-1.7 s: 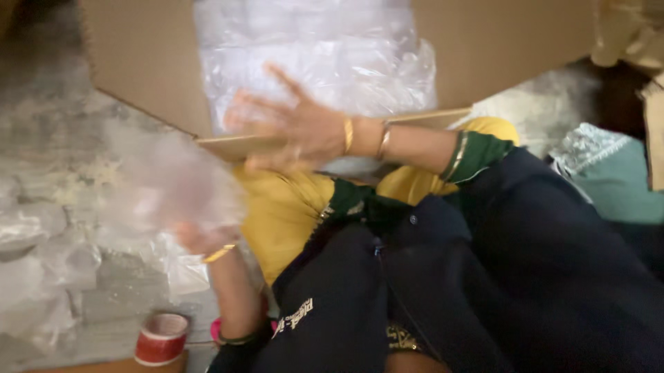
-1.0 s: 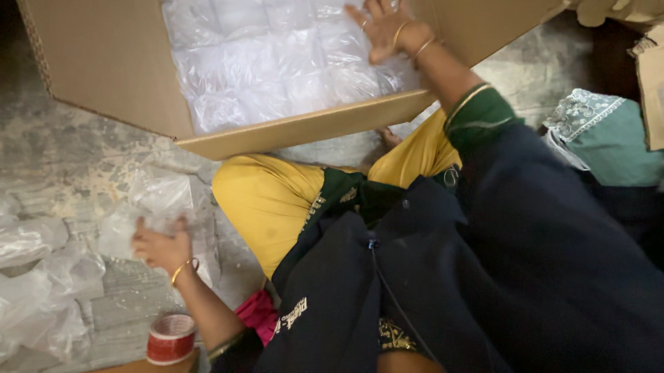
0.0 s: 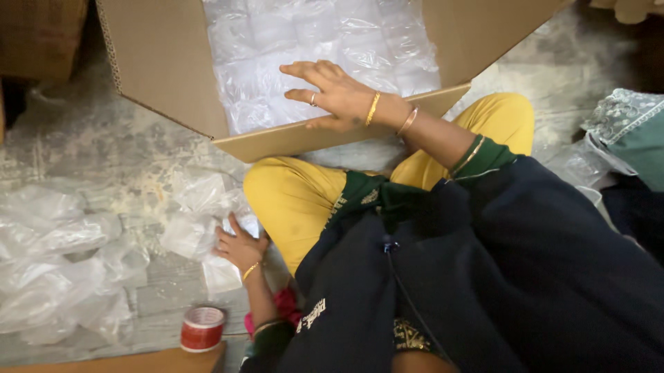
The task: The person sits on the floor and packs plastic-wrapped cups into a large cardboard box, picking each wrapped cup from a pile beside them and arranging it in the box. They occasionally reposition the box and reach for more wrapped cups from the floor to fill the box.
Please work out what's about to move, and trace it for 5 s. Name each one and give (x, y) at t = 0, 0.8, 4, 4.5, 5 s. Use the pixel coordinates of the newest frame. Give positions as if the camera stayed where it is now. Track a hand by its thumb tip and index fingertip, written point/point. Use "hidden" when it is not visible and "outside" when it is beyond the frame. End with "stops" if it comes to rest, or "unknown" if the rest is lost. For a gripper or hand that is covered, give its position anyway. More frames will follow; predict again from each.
plastic-wrapped cup: (239, 228) (205, 250) hidden hidden hidden
left hand: (265, 232)/(227, 215) (263, 238)/(218, 235) (304, 99)/(284, 82) (302, 97)/(293, 91) (291, 119)/(284, 112)
right hand: (312, 127)/(289, 95) (341, 137)/(320, 110) unknown

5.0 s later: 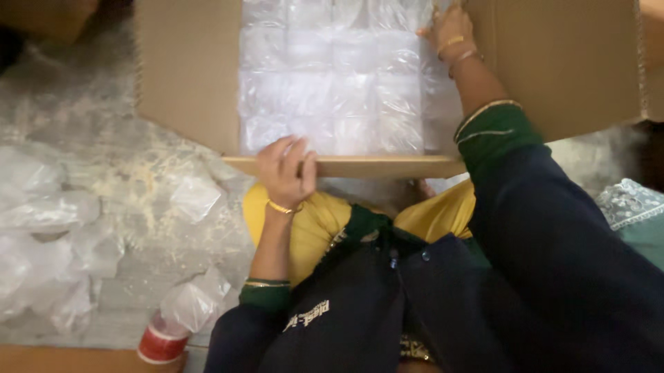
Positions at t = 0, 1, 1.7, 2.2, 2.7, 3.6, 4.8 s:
large cardboard box: (348, 73) (348, 73) (348, 73) (348, 73) (348, 73) (355, 111) (353, 110)
plastic-wrapped cup: (195, 196) (256, 183) (274, 109) hidden hidden hidden hidden
plastic-wrapped cup: (197, 300) (197, 300) (222, 281) (276, 195) (356, 94) hidden hidden
left hand: (302, 151)/(297, 143) (292, 202)/(238, 199) (227, 273)/(182, 266) (273, 198)/(238, 172) (157, 212)/(117, 224) (302, 196)/(304, 185) (303, 183)/(303, 183)

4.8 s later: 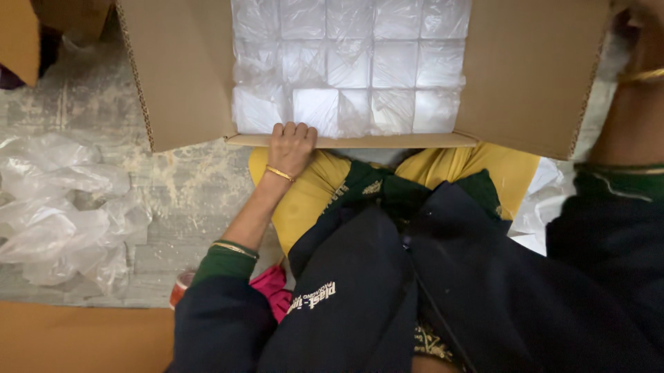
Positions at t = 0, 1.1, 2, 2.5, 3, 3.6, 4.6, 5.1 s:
large cardboard box: (348, 62) (355, 86) (338, 81) (330, 92) (373, 114) (366, 104) (374, 97) (374, 97)
left hand: (307, 140)/(307, 140) (324, 143)/(324, 144) (319, 161)/(314, 144) (330, 157)/(329, 147) (360, 149)/(362, 140) (377, 156)/(377, 133) (371, 164)/(364, 147) (375, 142)/(369, 129)

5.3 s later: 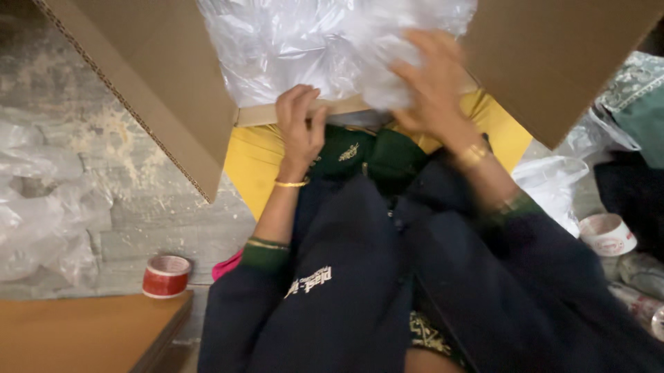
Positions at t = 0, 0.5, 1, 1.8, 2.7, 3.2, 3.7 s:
plastic-wrapped cup: hidden hidden (546, 150) (647, 191) (455, 36) (441, 41) (429, 59)
left hand: (326, 105)/(319, 91) (334, 120)/(330, 110) (334, 139)/(332, 131) (421, 182)/(408, 146) (436, 65)/(465, 11) (420, 62)/outside (419, 62)/(423, 37)
right hand: (396, 112)/(401, 75) (491, 168)/(504, 164) (481, 181)/(507, 155) (554, 233)/outside (458, 44)/(497, 2) (441, 90)/(461, 55) (562, 105)/(587, 91)

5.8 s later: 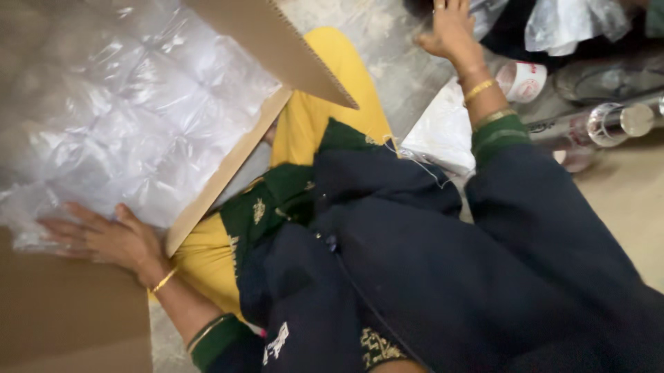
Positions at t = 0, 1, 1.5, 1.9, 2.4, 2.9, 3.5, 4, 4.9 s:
plastic-wrapped cup: (479, 16) (131, 120) (123, 130) hidden hidden hidden hidden hidden hidden
plastic-wrapped cup: hidden hidden hidden hidden outside (53, 255) (121, 29) (147, 75) hidden
plastic-wrapped cup: hidden hidden hidden hidden hidden outside outside (123, 366) outside
left hand: (118, 204)/(61, 202) (141, 196)/(90, 202) (206, 247)/(189, 260) outside (132, 355)/outside (100, 324)/(30, 334) (163, 364)/outside (153, 344)/outside (99, 367)/outside
right hand: (418, 33)/outside (164, 138)/(142, 107) (131, 130)/(91, 106) (124, 144)/(76, 109) (124, 146)/(72, 111) (94, 222)/(6, 166) (117, 10)/outside (163, 91)/(131, 64) (144, 293)/(45, 280)

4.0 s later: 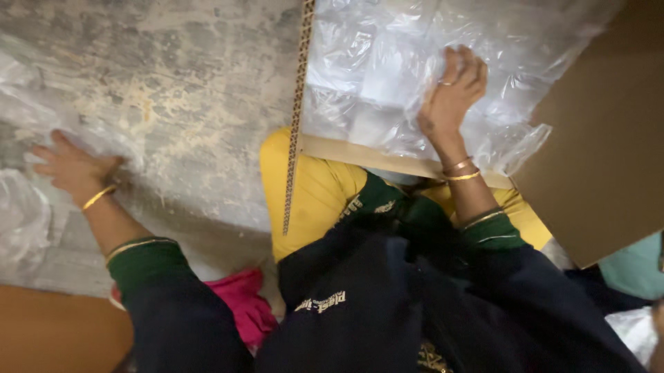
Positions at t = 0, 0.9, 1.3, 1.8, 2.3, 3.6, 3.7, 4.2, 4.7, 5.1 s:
plastic-wrapped cup: (91, 145) (198, 164) (533, 115) (502, 68) hidden hidden hidden hidden hidden hidden
plastic-wrapped cup: hidden outside outside outside outside (410, 192) (404, 196) (418, 197) (441, 195) (506, 109)
left hand: (125, 159)/(51, 132) (233, 187)/(134, 174) (247, 142)/(181, 118) (16, 173)/outside (80, 168)/(1, 180) (368, 202)/(377, 163) (363, 206)/(369, 167) (376, 200)/(367, 163) (393, 209)/(389, 177) (377, 197)/(366, 168)
right hand: (432, 82)/(453, 53) (398, 219)/(448, 161) (528, 107)/(544, 96) (518, 63)/(513, 68) (500, 71)/(516, 66) (445, 112)/(483, 86) (460, 96)/(502, 68) (441, 74)/(476, 52) (433, 174)/(429, 127) (535, 95)/(540, 85)

